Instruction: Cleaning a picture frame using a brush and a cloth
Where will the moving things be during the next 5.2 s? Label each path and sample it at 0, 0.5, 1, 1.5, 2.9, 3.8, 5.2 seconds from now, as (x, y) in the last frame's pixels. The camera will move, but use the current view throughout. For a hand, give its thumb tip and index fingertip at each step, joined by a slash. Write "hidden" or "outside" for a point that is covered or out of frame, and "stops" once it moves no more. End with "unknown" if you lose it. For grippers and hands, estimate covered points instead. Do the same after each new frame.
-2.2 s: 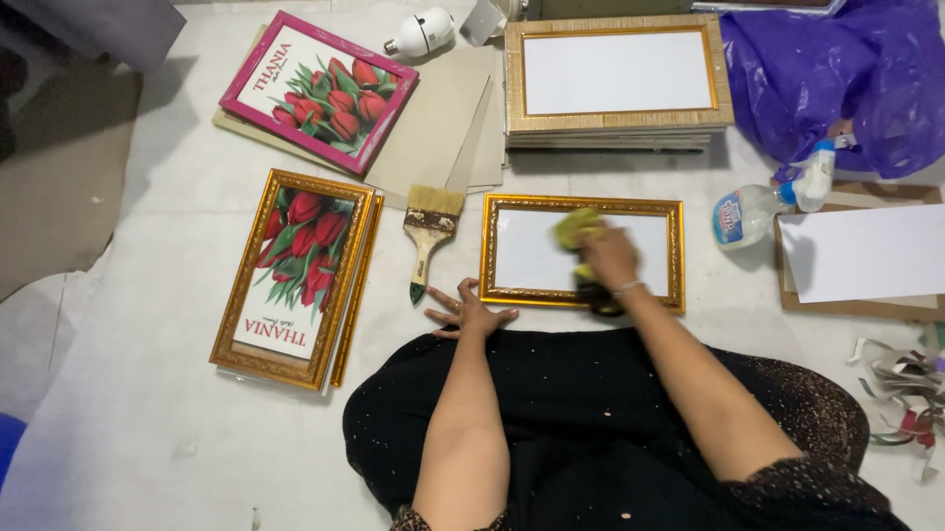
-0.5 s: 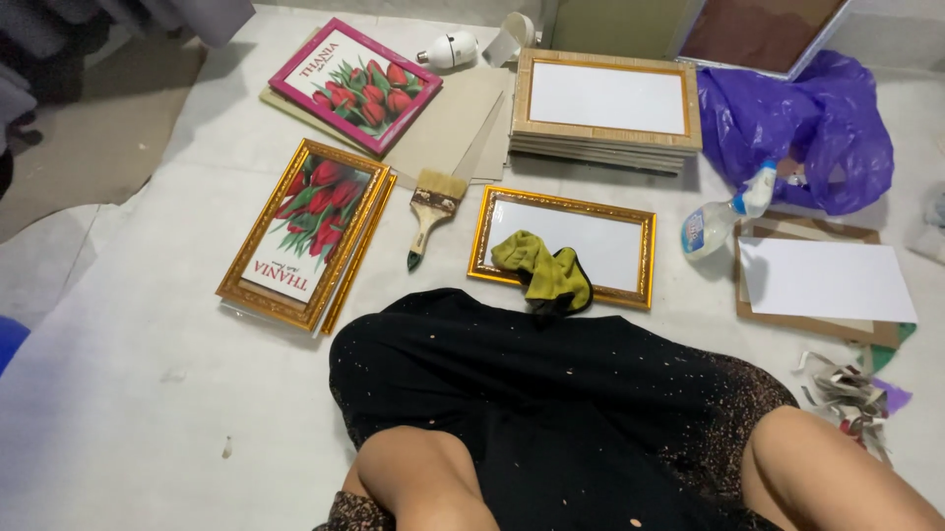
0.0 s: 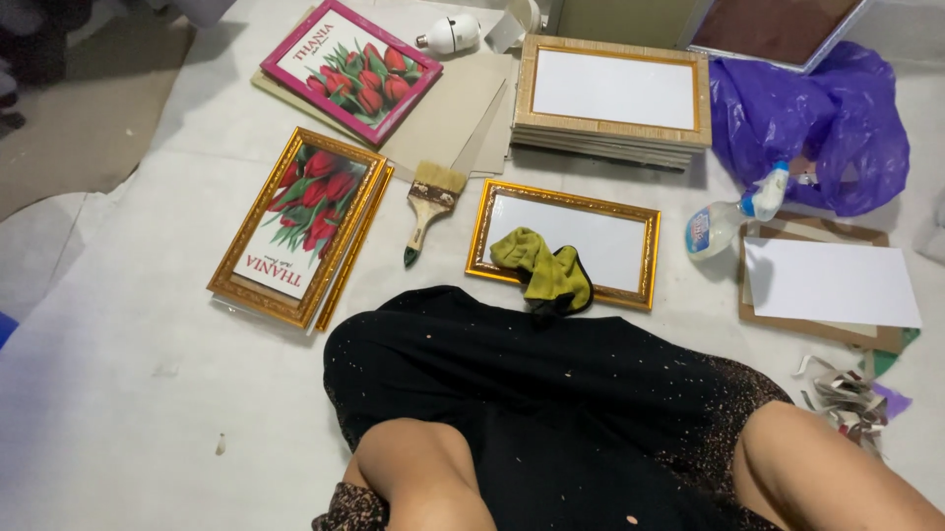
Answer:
yellow-green cloth: (543, 270) (543, 270) (584, 248) (512, 231) (525, 227) (508, 240) (551, 229)
left hand: (489, 507)/(572, 493) (458, 375)/(540, 388) (496, 275)/(468, 216) (494, 273)/(466, 214) (496, 275)/(470, 216) (471, 258)/(465, 233) (559, 249)/(572, 233)

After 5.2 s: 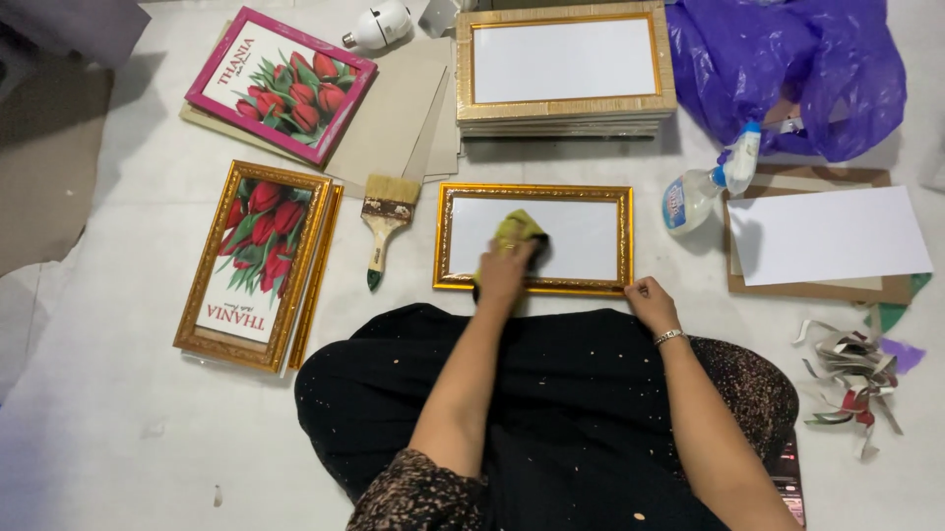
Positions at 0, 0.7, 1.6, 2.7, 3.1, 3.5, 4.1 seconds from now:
yellow-green cloth: (515, 239) (560, 260) (519, 229) (606, 228) (579, 271) (572, 212) (526, 201)
left hand: (527, 258)/(538, 240) (563, 269)/(579, 255) (537, 236)/(542, 230) (627, 239)/(635, 222) (598, 284)/(612, 277) (586, 215)/(600, 202) (536, 205)/(551, 188)

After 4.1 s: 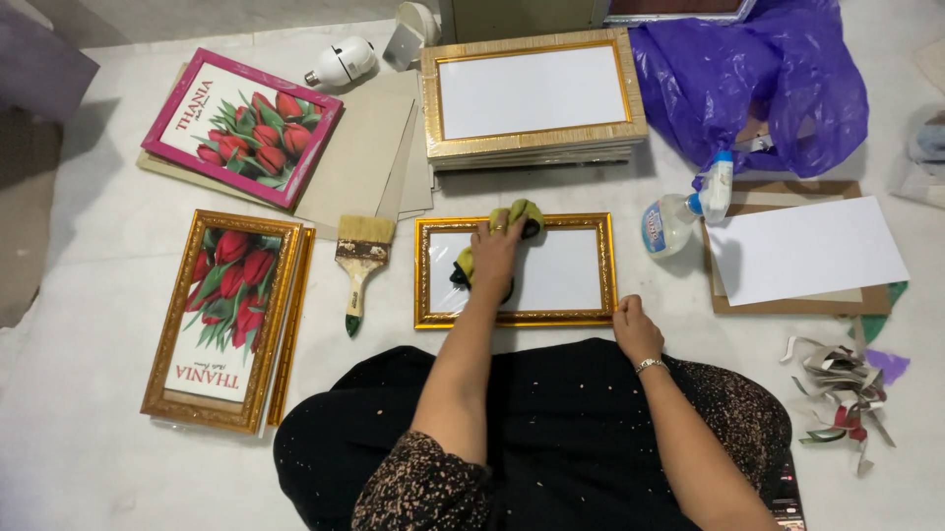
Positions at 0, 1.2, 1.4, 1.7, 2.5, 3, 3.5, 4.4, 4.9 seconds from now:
yellow-green cloth: (502, 236) (457, 268) (444, 244) (437, 311) (429, 250) (491, 284) (579, 299) (607, 262) (457, 302)
left hand: (513, 239)/(527, 221) (456, 277)/(471, 267) (457, 243)/(469, 229) (445, 316)/(459, 305) (439, 250)/(442, 236) (508, 276)/(502, 275) (489, 279)/(469, 262) (431, 307)/(424, 298) (415, 293)/(411, 293)
right hand: (618, 312)/(620, 311) (619, 312)/(622, 311) (620, 312)/(622, 311) (623, 313)/(625, 312) (621, 315)/(624, 314) (624, 316)/(626, 314) (612, 302)/(621, 286) (583, 278)/(588, 260) (443, 321)/(428, 299)

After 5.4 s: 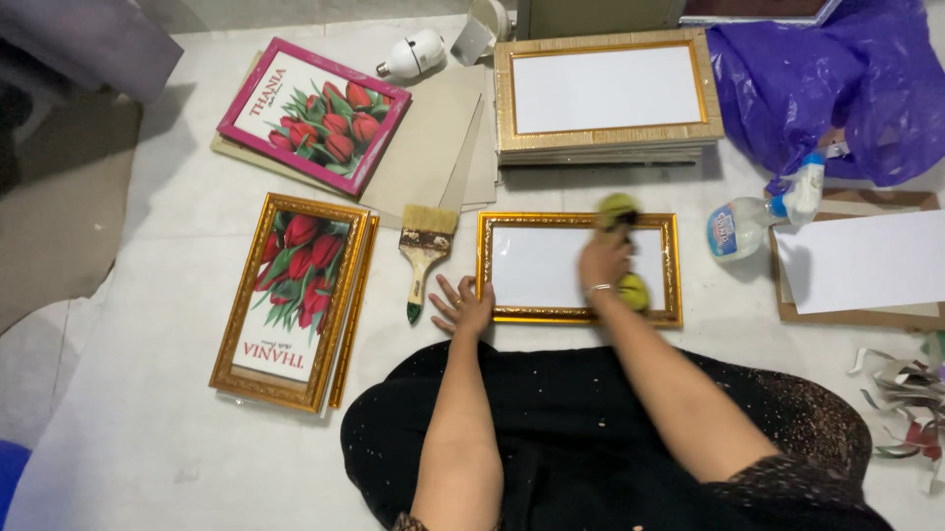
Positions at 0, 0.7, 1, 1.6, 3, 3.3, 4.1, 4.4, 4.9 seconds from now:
yellow-green cloth: (620, 240) (673, 235) (537, 273) (613, 289) (693, 317) (679, 327) (615, 337) (541, 339) (540, 329)
gold picture frame with blank white insert: (579, 268) (579, 268) (579, 268) (579, 268) (578, 285) (583, 298) (588, 310) (592, 308) (582, 283)
left hand: (490, 282)/(472, 279) (486, 281)/(471, 279) (484, 281)/(469, 280) (484, 281)/(470, 281) (487, 318)/(477, 315) (495, 331)/(494, 324) (520, 337)/(517, 323) (510, 334)/(512, 321) (484, 310)/(499, 305)
right hand: (595, 235)/(604, 221) (649, 243)/(652, 216) (530, 286)/(512, 269) (593, 302)/(587, 285) (678, 337)/(669, 313) (681, 340)/(665, 319) (627, 357)/(601, 332) (571, 361)/(542, 338) (553, 347)/(526, 317)

